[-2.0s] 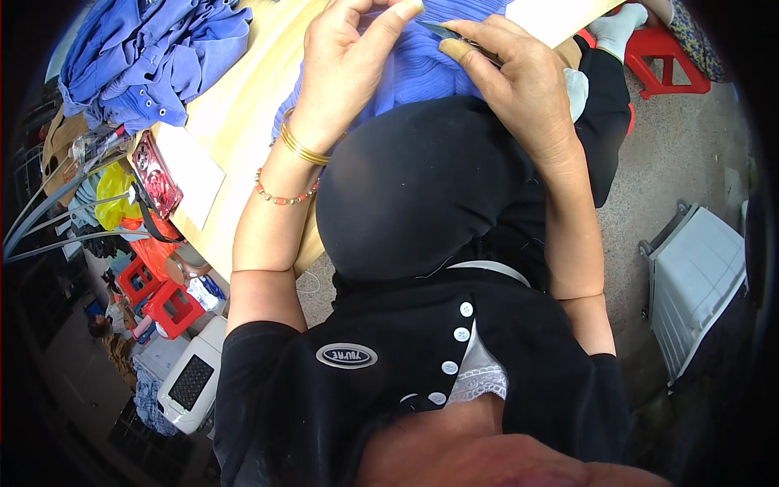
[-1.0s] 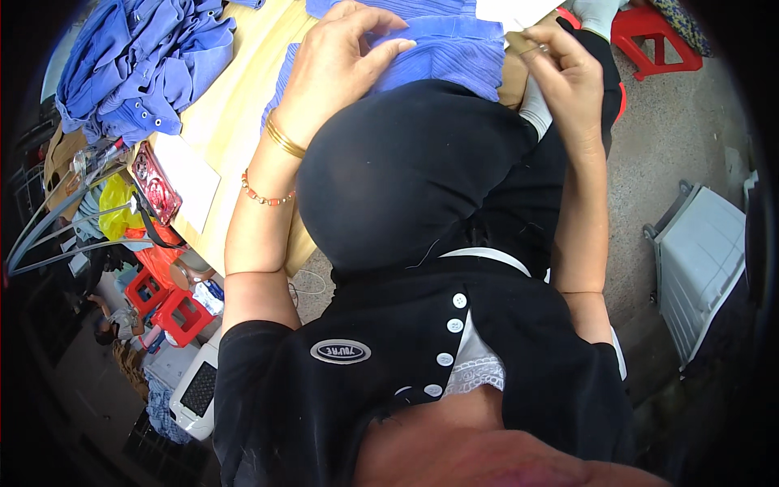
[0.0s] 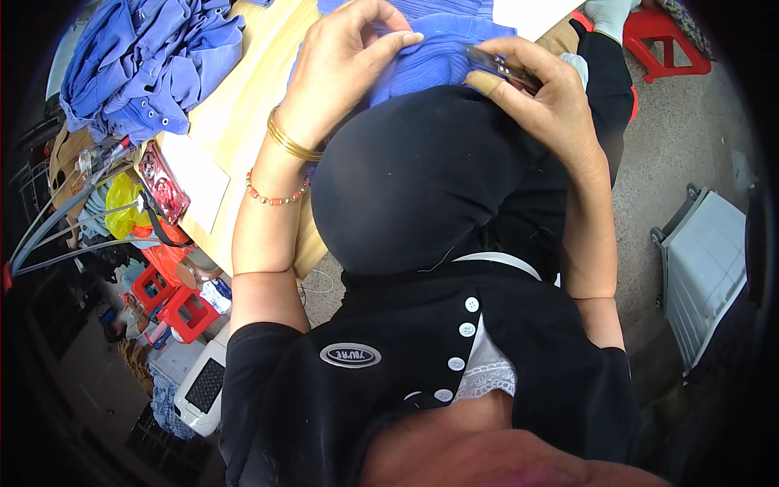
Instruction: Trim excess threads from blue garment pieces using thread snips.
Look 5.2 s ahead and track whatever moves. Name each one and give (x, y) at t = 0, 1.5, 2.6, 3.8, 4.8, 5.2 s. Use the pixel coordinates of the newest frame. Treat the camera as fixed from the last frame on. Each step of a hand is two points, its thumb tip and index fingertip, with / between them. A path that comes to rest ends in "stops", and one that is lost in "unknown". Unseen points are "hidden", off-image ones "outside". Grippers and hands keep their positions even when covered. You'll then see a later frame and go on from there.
dark metal thread snips: (504, 67) (472, 34) (449, 34) (468, 25) (439, 29) (503, 15)
blue pleated garment: (433, 49) (428, 50) (400, 55) (407, 1) outside outside
left hand: (409, 42)/(399, 36) (408, 32)/(403, 13) (390, 13)/(381, 3) (394, 49)/(379, 41) (392, 57)/(377, 56) (441, 31)/(429, 27)
right hand: (477, 82)/(480, 58) (458, 41)/(459, 20) (434, 45)/(427, 20) (446, 37)/(460, 10) (434, 37)/(452, 25) (502, 20)/(512, 8)

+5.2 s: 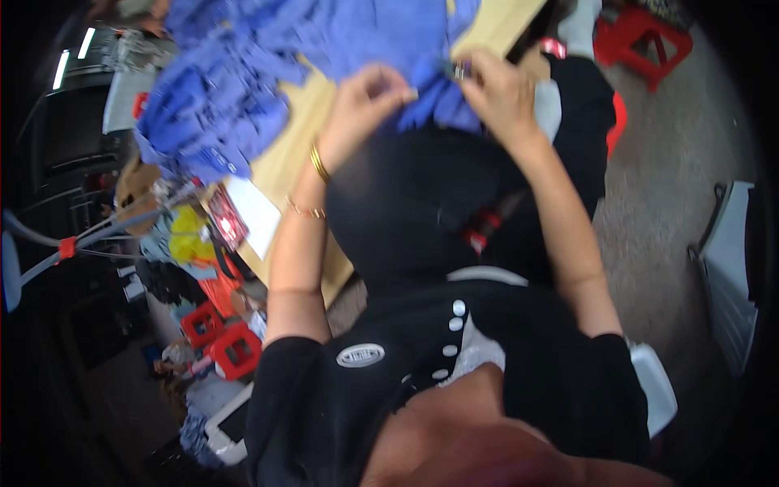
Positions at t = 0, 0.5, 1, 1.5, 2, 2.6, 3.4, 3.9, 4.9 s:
dark metal thread snips: (455, 71) (477, 90) (512, 133) (492, 173) (465, 192) (456, 192) (443, 196) stops
blue pleated garment: (402, 44) (430, 98) (389, 144) (417, 164) (410, 171) (410, 164) (402, 167) (400, 162) (397, 174)
left hand: (411, 96)/(403, 95) (402, 107)/(401, 106) (318, 152)/(324, 141) (390, 196)/(390, 166) (382, 198)/(386, 185) (387, 204)/(391, 179) (391, 196)/(380, 179) (388, 197)/(387, 183) (379, 196)/(369, 192)
right hand: (456, 75)/(460, 63) (477, 91)/(473, 75) (504, 136)/(485, 114) (469, 192)/(458, 152) (450, 207)/(442, 170) (444, 210)/(437, 175) (434, 213)/(426, 178) (429, 216)/(423, 176) (434, 208)/(425, 180)

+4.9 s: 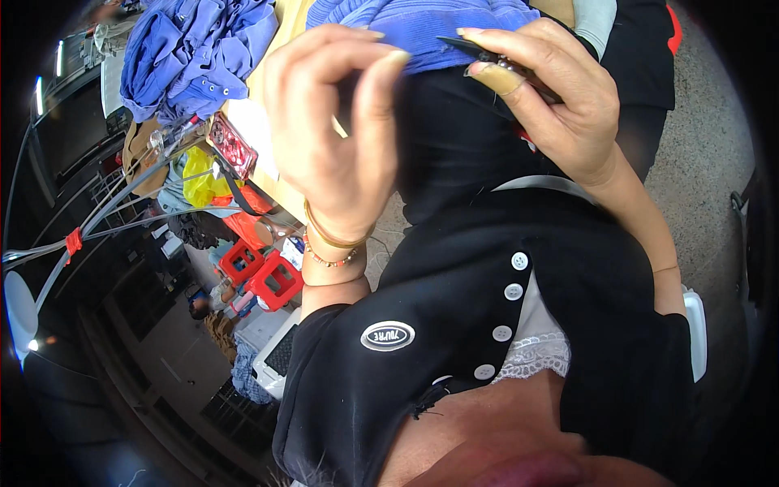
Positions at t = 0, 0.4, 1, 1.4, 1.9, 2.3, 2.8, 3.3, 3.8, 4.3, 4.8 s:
dark metal thread snips: (497, 60) (485, 61) (465, 50) (454, 54) (452, 43) (463, 30) (455, 25) (447, 17) (434, 16) (516, 0) outside
blue pleated garment: (420, 22) (395, 28) (377, 26) (375, 23) (373, 24) (378, 24) (375, 23) (367, 22) (354, 15) (381, 28) (398, 20)
left hand: (397, 57)/(379, 50) (313, 60)/(294, 28) (345, 65)/(316, 37) (350, 61)/(328, 39) (351, 63)/(331, 40) (344, 63)/(335, 40) (345, 61)/(344, 41) (344, 67)/(363, 44) (346, 77)/(372, 45) (308, 82)/(323, 71) (312, 72)/(321, 59)
right hand: (482, 77)/(466, 34) (475, 85)/(450, 30) (474, 73)/(426, 22) (467, 77)/(417, 29) (454, 73)/(423, 16) (466, 58)/(426, 8) (464, 53)/(417, 3) (460, 50)/(399, 7) (447, 44)/(390, 9) (493, 32)/(491, 10) (536, 15)/outside

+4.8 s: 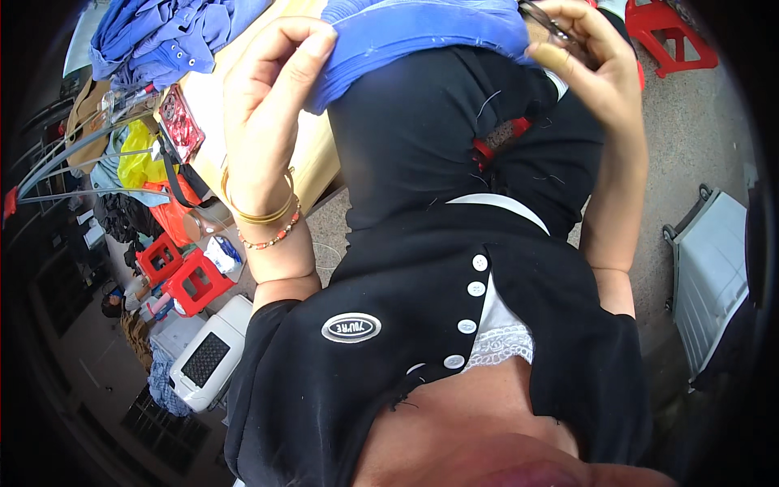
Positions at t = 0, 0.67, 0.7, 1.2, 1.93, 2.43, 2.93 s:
dark metal thread snips: (555, 29) (477, 49) (475, 48) (487, 49) (452, 42) (440, 52) (415, 62)
blue pleated garment: (420, 24) (393, 25) (391, 25) (402, 23) (403, 20) (399, 18) outside
left hand: (326, 46)/(335, 37) (322, 39)/(331, 33) (323, 41)/(331, 34) (325, 43)/(335, 34) (318, 40)/(333, 29) (333, 37)/(349, 27) (336, 53)/(347, 57)
right hand: (535, 54)/(539, 22) (462, 76)/(452, 17) (462, 75)/(451, 17) (472, 67)/(453, 26) (459, 69)/(420, 14) (450, 76)/(405, 27) (432, 77)/(403, 42)

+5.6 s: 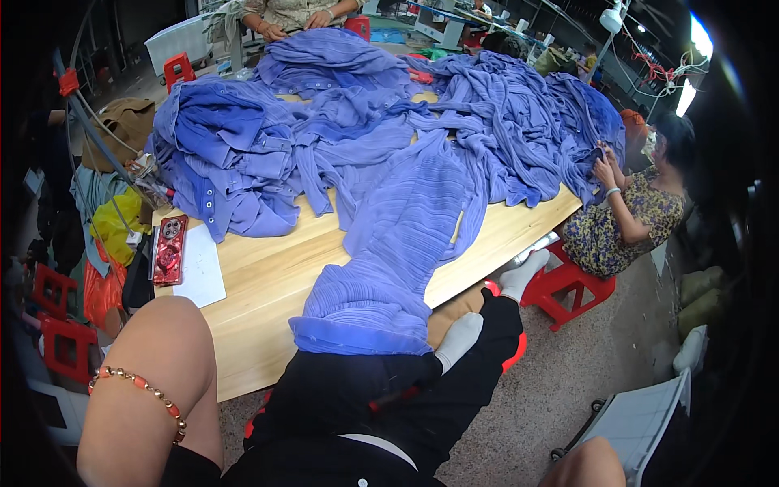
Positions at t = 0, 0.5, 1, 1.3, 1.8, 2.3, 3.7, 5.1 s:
dark metal thread snips: hidden hidden hidden hidden (430, 338) (504, 287) (424, 293) (462, 289)
blue pleated garment: (396, 243) (396, 243) (396, 243) (396, 243) (388, 268) (419, 241) (402, 254) (406, 278)

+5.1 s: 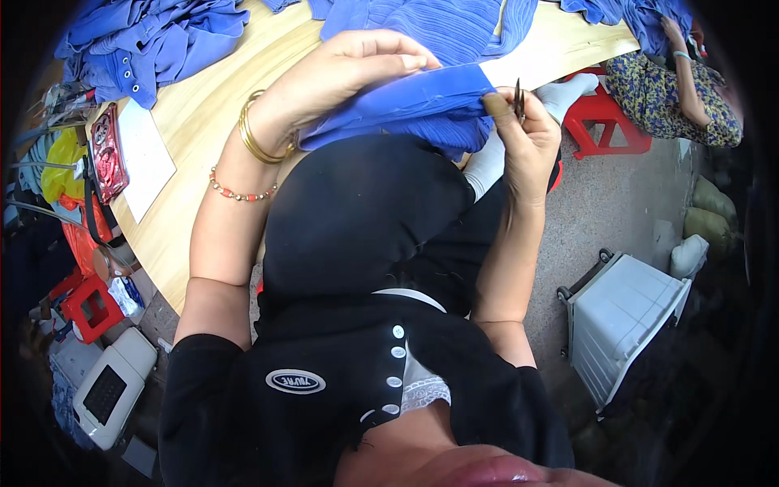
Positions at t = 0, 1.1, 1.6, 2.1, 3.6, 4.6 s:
dark metal thread snips: (520, 102) (525, 112) (496, 121) (476, 116) (471, 104) (469, 117)
blue pleated garment: (426, 75) (432, 94) (433, 89) (429, 87) (427, 89) (426, 83)
left hand: (421, 62)/(439, 69) (439, 81)/(452, 70) (430, 71)/(445, 61) (432, 71)/(443, 59) (438, 73)/(447, 58) (431, 64)/(445, 49)
right hand: (482, 101)/(482, 92) (469, 99)/(469, 88) (466, 122)/(490, 90) (459, 125)/(481, 94) (461, 117)/(478, 89) (454, 124)/(474, 97)

